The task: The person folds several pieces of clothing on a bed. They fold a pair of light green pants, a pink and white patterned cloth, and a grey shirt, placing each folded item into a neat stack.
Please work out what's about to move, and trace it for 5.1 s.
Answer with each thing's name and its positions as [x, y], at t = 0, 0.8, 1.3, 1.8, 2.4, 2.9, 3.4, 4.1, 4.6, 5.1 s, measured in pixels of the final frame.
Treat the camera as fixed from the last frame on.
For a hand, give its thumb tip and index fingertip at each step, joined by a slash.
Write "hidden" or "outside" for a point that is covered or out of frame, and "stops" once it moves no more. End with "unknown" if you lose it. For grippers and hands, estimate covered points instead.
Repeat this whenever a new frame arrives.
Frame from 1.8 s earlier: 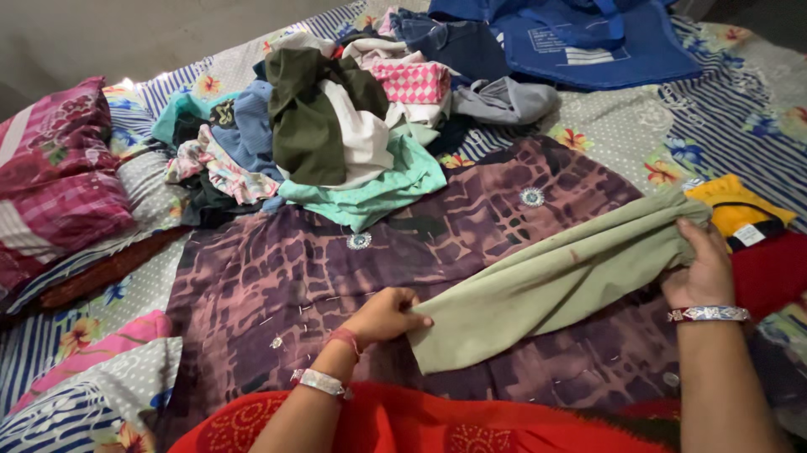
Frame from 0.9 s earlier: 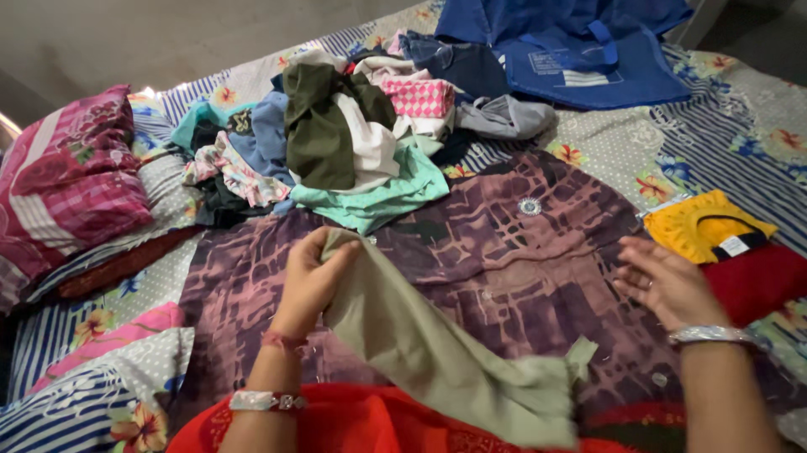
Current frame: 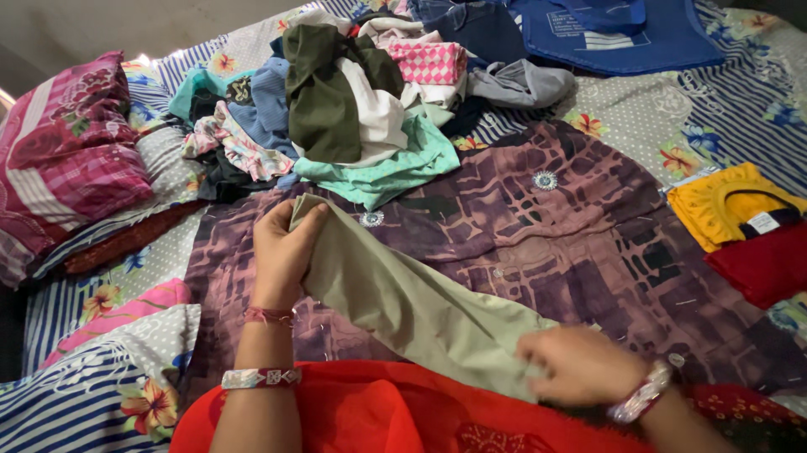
light green pants: [422, 308] [492, 251] [499, 269] [496, 268] [496, 270] [494, 269] [499, 267] [497, 269] stops
left hand: [323, 208]/[323, 208] [328, 197]/[333, 197] [370, 242]/[361, 255] [382, 282]/[369, 269] [371, 286]/[352, 291] [375, 287]/[364, 273] [359, 240]/[352, 223] [373, 284]/[356, 293] [370, 227]/[365, 233] [360, 247]/[356, 224]
right hand: [528, 390]/[529, 359] [661, 243]/[649, 231] [635, 235]/[632, 243] [614, 274]/[628, 277] [617, 281]/[637, 279] [610, 284]/[621, 291] [632, 268]/[629, 271] [628, 264]/[647, 256] [509, 309]/[515, 295] [523, 311]/[528, 305]

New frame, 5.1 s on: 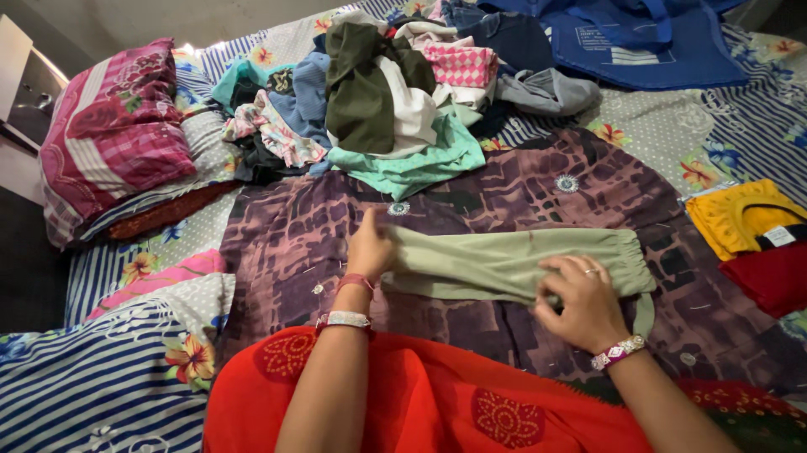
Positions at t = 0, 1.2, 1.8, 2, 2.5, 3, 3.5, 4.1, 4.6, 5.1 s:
left hand: [387, 233]/[383, 212] [407, 247]/[387, 199] [390, 256]/[373, 243] [390, 225]/[385, 209] [382, 259]/[370, 236] [391, 232]/[387, 233] [407, 248]/[406, 247] [433, 252]/[424, 255] [423, 283]/[421, 282] [422, 296]/[421, 290]
right hand: [541, 301]/[546, 296] [582, 260]/[585, 260] [527, 298]/[530, 291] [532, 298]/[536, 294] [532, 309]/[541, 307] [572, 255]/[581, 254] [544, 260]/[548, 253] [548, 251]/[551, 246] [557, 242]/[562, 239] [480, 296]/[471, 261]

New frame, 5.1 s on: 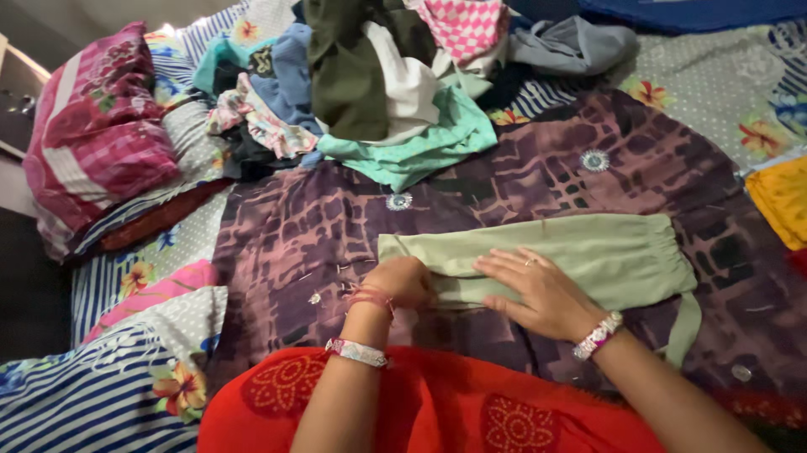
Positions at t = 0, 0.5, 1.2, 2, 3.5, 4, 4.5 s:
light green pants: [545, 254] [540, 264] [523, 271] [518, 267] [521, 251] [521, 256] [525, 257]
left hand: [429, 301]/[428, 293] [426, 312]/[420, 302] [419, 273]/[415, 267] [426, 243]/[424, 232] [386, 239]/[374, 243] [402, 256]/[379, 243] [406, 242]/[391, 235]
right hand: [491, 306]/[481, 266] [446, 244]/[455, 212] [596, 280]/[601, 260] [659, 257]/[654, 245] [541, 272]/[565, 233] [415, 308]/[427, 258] [401, 306]/[417, 263]

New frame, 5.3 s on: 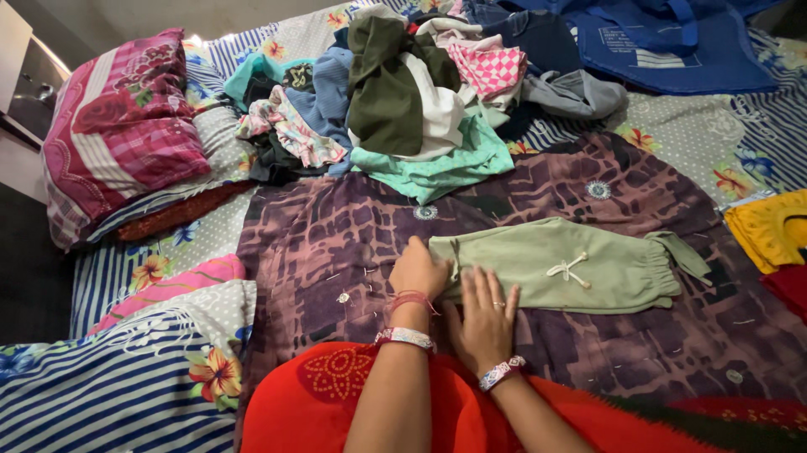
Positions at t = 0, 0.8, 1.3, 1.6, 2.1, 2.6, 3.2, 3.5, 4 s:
light green pants: [552, 264] [559, 266] [569, 265] [566, 267] [568, 262] [567, 263] [565, 262] [570, 265] [586, 268]
left hand: [448, 261]/[420, 249] [453, 244]/[435, 247] [470, 240]/[462, 239] [486, 280]/[482, 258] [460, 251]/[474, 244] [470, 246]/[482, 240] [481, 255]/[474, 226] [493, 263]/[456, 248] [492, 242]/[497, 246]
right hand: [449, 302]/[470, 270] [438, 311]/[462, 294] [491, 297]/[500, 283] [491, 305]/[497, 285] [489, 300]/[488, 292] [476, 304]/[472, 296] [473, 303]/[483, 289] [480, 301]/[497, 270] [518, 289]/[538, 266]

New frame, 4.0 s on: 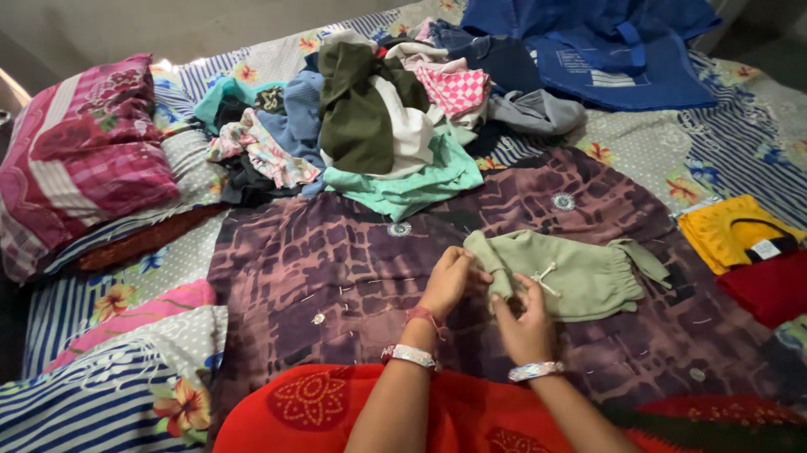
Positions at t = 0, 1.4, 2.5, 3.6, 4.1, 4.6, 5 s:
light green pants: [557, 274] [560, 263] [512, 275] [522, 270] [517, 276] [522, 275] [512, 274]
left hand: [468, 253]/[473, 256] [489, 236]/[479, 240] [460, 271]/[438, 247] [505, 266]/[493, 237] [502, 242]/[488, 227] [497, 230]/[488, 234] [460, 219]/[455, 226]
right hand: [494, 298]/[513, 275] [515, 299]/[521, 299] [502, 329]/[508, 295] [543, 275]/[540, 274] [506, 307]/[519, 300] [511, 309]/[518, 308] [508, 290]/[513, 261]

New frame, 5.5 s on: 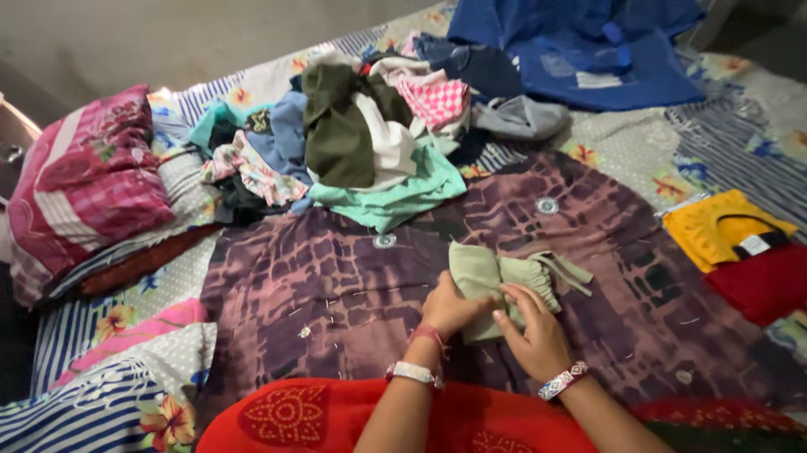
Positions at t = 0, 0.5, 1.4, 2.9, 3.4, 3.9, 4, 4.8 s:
light green pants: [498, 284] [489, 280] [501, 287] [496, 277] [510, 259] [738, 215] [781, 214] [799, 254]
left hand: [492, 297]/[456, 280] [488, 295]/[459, 257] [512, 276]/[474, 262] [477, 250]/[501, 248] [481, 239]/[471, 221] [558, 284]/[550, 237] [541, 309]/[535, 249] [555, 286]/[551, 232]
right hand: [497, 311]/[501, 283] [511, 303]/[507, 286] [521, 278]/[514, 267] [536, 278]/[525, 268] [530, 287]/[525, 272] [731, 246]/[745, 236] [769, 243]/[794, 234] [768, 261]/[785, 263]

